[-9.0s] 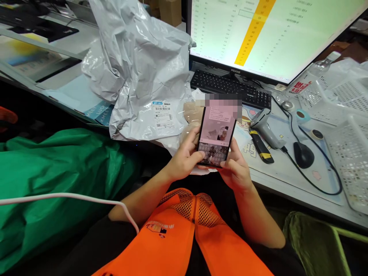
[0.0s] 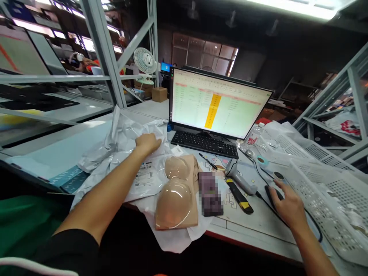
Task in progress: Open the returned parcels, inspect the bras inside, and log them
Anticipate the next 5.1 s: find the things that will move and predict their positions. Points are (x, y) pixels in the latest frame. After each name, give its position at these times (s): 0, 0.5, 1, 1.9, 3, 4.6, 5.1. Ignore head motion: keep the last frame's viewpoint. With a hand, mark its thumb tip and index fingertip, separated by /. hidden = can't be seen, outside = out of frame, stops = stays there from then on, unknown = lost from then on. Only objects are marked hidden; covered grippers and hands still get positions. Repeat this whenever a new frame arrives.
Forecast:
gray plastic mailer bag: (127, 157) (119, 155) stops
left hand: (162, 139)/(155, 138) (173, 136)/(171, 135) (182, 138)/(180, 136) (181, 142)/(181, 139) (187, 147)/(186, 139) stops
right hand: (267, 188)/(268, 181) (268, 195)/(270, 186) (269, 194)/(272, 186) stops

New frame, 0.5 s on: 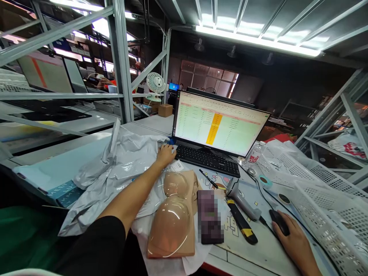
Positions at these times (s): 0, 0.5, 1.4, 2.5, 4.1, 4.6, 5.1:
left hand: (176, 151)/(174, 149) (184, 153)/(183, 151) (183, 157)/(183, 154) (189, 162)/(188, 154) stops

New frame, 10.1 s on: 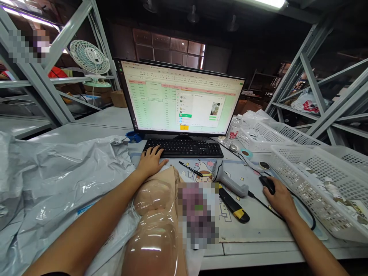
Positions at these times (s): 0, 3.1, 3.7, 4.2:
black smartphone: (198, 215) (198, 215) (196, 206) (197, 208)
black wired computer mouse: (267, 185) (277, 199) stops
right hand: (265, 186)/(266, 178) (261, 258)/(248, 238) (195, 231)/(204, 196) (198, 219)/(205, 196)

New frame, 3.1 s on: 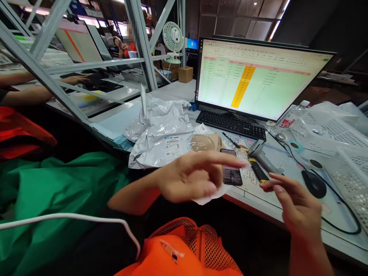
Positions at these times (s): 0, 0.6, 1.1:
black smartphone: (232, 169) (229, 162) (230, 164)
right hand: (276, 186)/(270, 176) (226, 173)/(238, 158) (230, 168)/(239, 158)

